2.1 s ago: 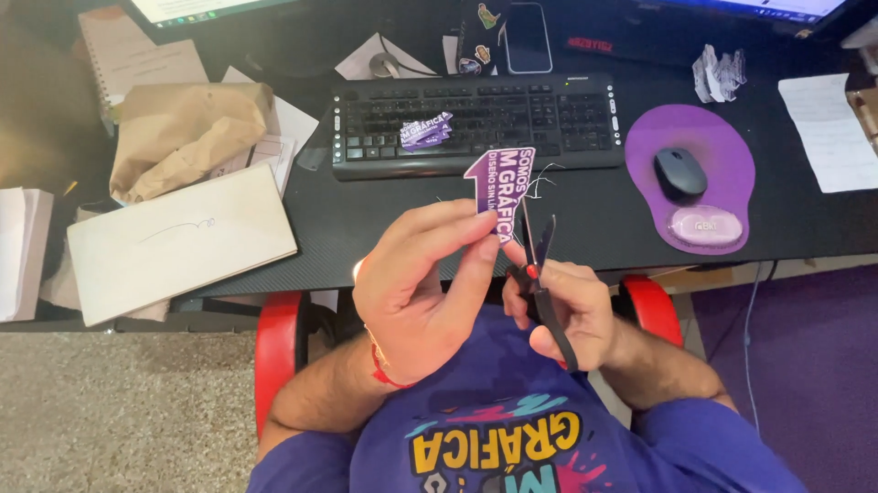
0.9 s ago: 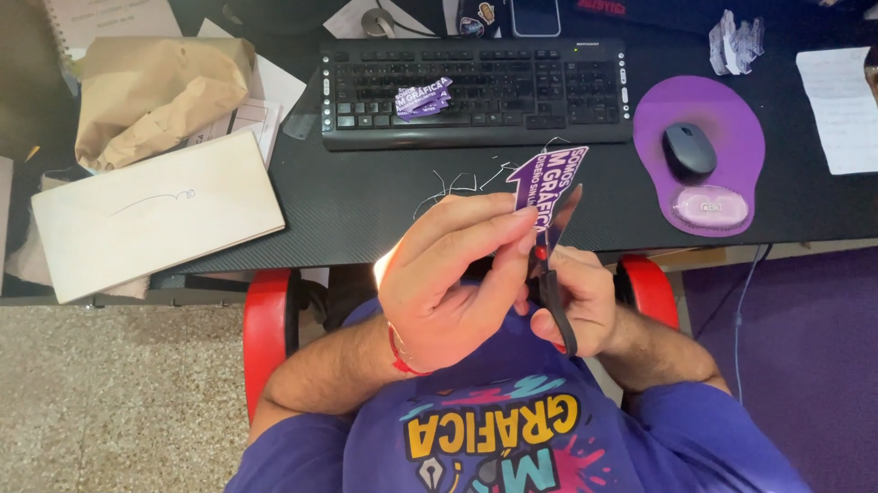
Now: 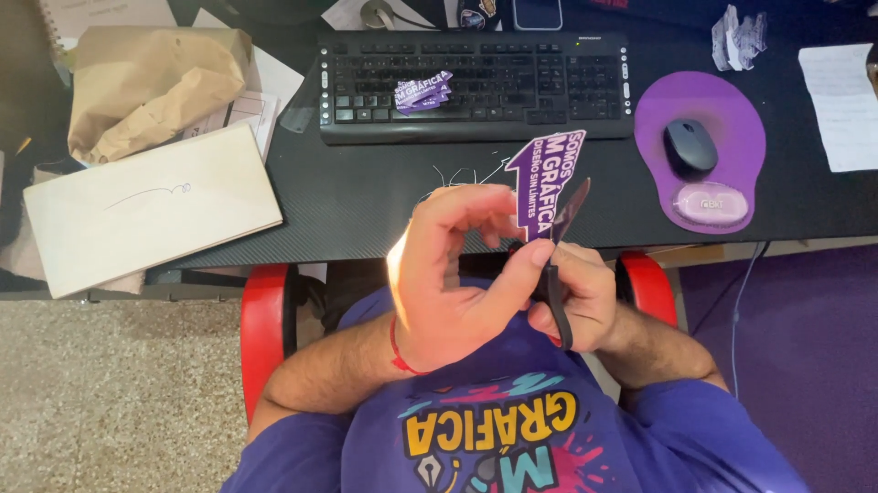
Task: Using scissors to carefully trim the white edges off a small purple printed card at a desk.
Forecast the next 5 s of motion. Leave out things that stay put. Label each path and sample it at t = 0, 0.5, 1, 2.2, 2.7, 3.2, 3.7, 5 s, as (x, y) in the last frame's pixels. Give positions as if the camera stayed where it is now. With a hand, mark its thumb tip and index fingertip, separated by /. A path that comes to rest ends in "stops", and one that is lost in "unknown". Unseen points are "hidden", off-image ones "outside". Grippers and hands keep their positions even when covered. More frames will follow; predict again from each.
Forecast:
purple printed card: (545, 185) (587, 181) (577, 179) (584, 189) (577, 186) (560, 187) (526, 218) (533, 204)
left hand: (538, 240)/(505, 202) (523, 223)/(517, 240) (513, 221)/(506, 242) (517, 230)/(510, 248) (522, 235)/(516, 240) (523, 224)/(514, 242) (540, 235)/(529, 277) (523, 228)/(509, 254)
right hand: (538, 319)/(525, 296) (544, 318)/(524, 298) (552, 321)/(527, 283) (556, 325)/(531, 296) (554, 320)/(529, 293) (557, 322)/(533, 303) (561, 324)/(528, 292) (551, 318)/(534, 299)

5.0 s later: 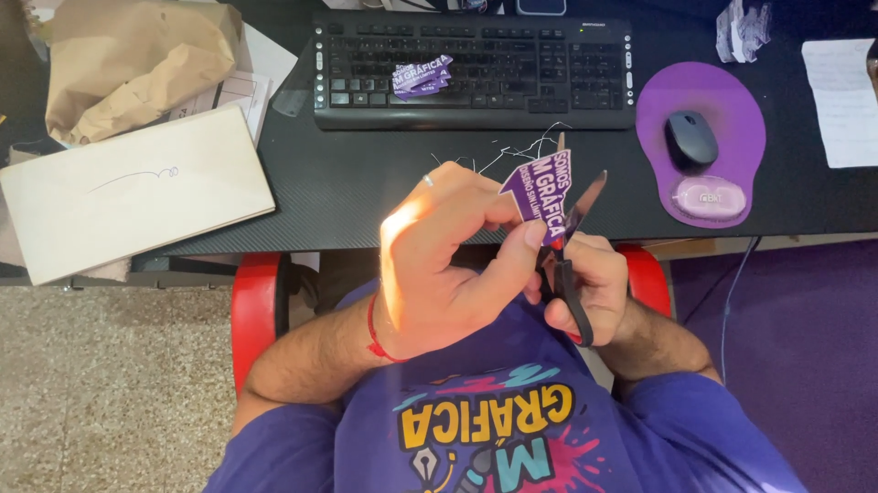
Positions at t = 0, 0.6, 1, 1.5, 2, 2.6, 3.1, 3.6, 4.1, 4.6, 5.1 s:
purple printed card: (540, 196) (559, 188) (570, 183) (569, 184) (569, 192) (558, 194) (546, 204) (550, 202) (550, 205) (544, 203) (551, 209)
left hand: (530, 221)/(515, 248) (529, 217)/(519, 234) (523, 212)/(517, 233) (520, 210)/(510, 235) (528, 216)/(521, 240) (523, 219)/(514, 242) (544, 231)/(524, 256) (538, 231)/(525, 239) (531, 219)/(518, 227) (526, 217)/(512, 229) (532, 222)/(518, 245)

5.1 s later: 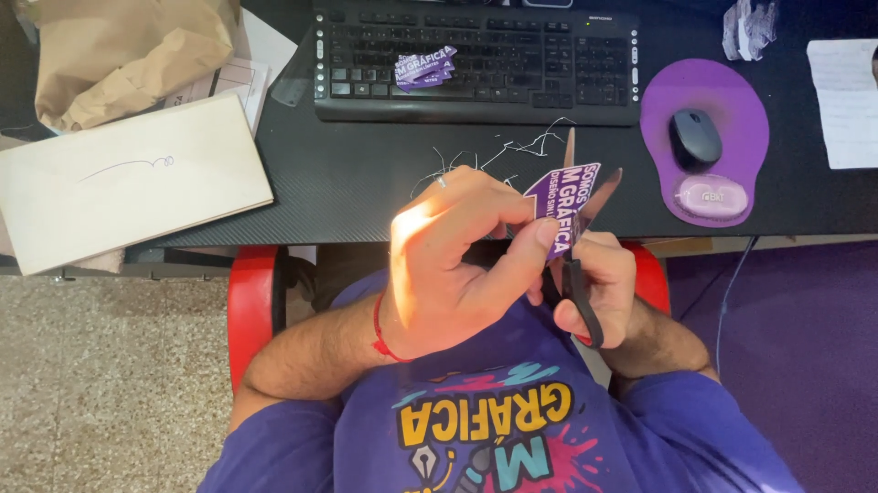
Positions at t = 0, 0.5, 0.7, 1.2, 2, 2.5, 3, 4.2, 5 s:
purple printed card: (562, 205) (566, 209) (566, 207) (559, 220) (565, 225) (558, 214) (551, 209) (565, 189) (552, 207)
left hand: (543, 218)/(528, 242) (546, 222)/(529, 245) (548, 227)/(536, 227) (551, 213)/(533, 235) (550, 217)/(532, 246) (548, 207)/(526, 236) (541, 203)/(534, 227) (534, 201)/(526, 223) (538, 212)/(513, 232)

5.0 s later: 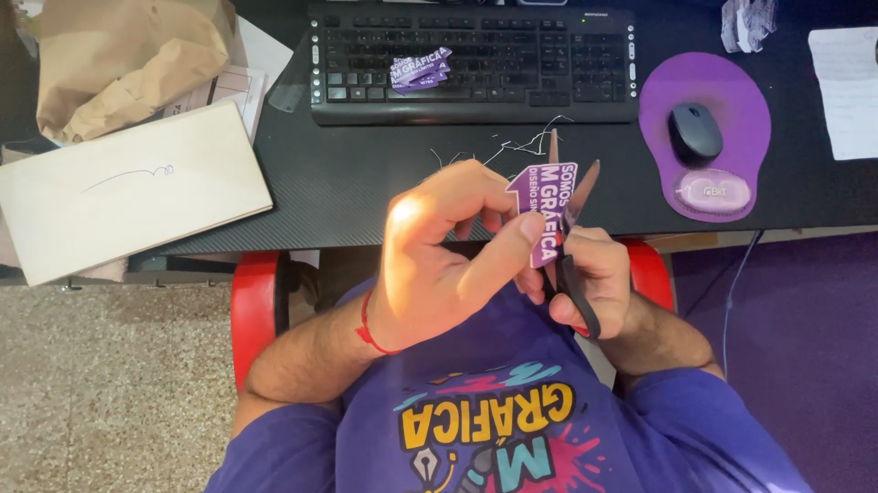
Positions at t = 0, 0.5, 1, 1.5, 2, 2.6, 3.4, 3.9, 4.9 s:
purple printed card: (545, 210) (546, 221) (549, 220) (547, 219) (561, 219) (550, 214) (539, 197) (539, 182) (532, 188)
black and red scissors: (558, 241) (561, 246) (562, 245) (559, 246) (567, 243) (565, 230) (550, 225) (546, 219) (543, 217)
left hand: (531, 214)/(507, 235) (547, 227)/(528, 278) (547, 227)/(524, 278) (542, 226)/(526, 260) (554, 217)/(546, 245) (538, 210)/(511, 230) (521, 188)/(522, 216) (514, 178)/(508, 207) (513, 179)/(505, 204)
right hand: (558, 313)/(536, 289) (554, 311)/(547, 295) (552, 308)/(542, 290) (549, 303)/(541, 288) (571, 308)/(546, 287) (564, 301)/(542, 278) (553, 296)/(518, 227) (552, 290)/(517, 216) (548, 286)/(514, 219)

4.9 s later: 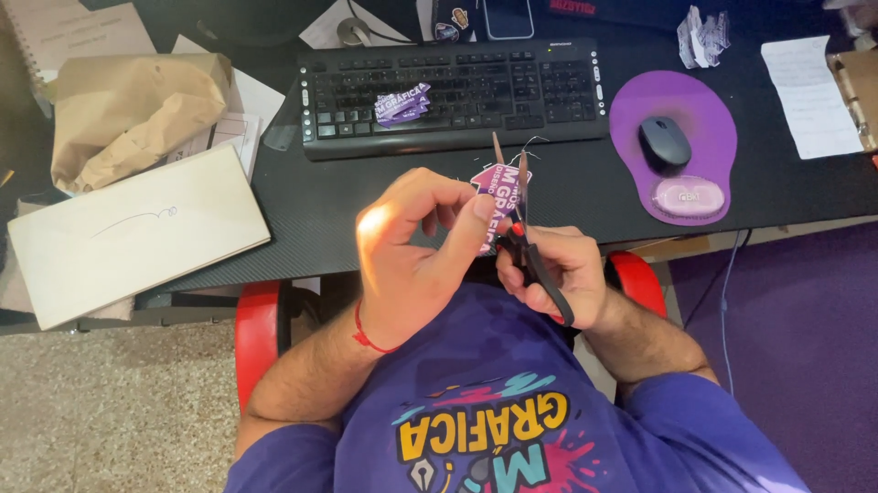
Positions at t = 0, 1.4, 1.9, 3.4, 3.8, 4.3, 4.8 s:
purple printed card: (499, 203) (500, 210) (507, 218) (501, 211) (499, 214) (492, 215) (506, 237)
black and red scissors: (519, 230) (524, 230) (526, 230) (524, 238) (521, 240) (516, 242) (529, 245)
left hand: (482, 196)/(477, 219) (485, 204)/(478, 226) (492, 212)/(482, 233) (478, 209)/(468, 231) (476, 215)/(462, 237) (471, 215)/(457, 236) (498, 230)/(479, 249)
right hand: (528, 293)/(494, 234) (528, 290)/(518, 275) (528, 295)/(513, 276) (528, 297)/(495, 252) (532, 303)/(494, 239) (529, 304)/(491, 237) (534, 299)/(518, 289)

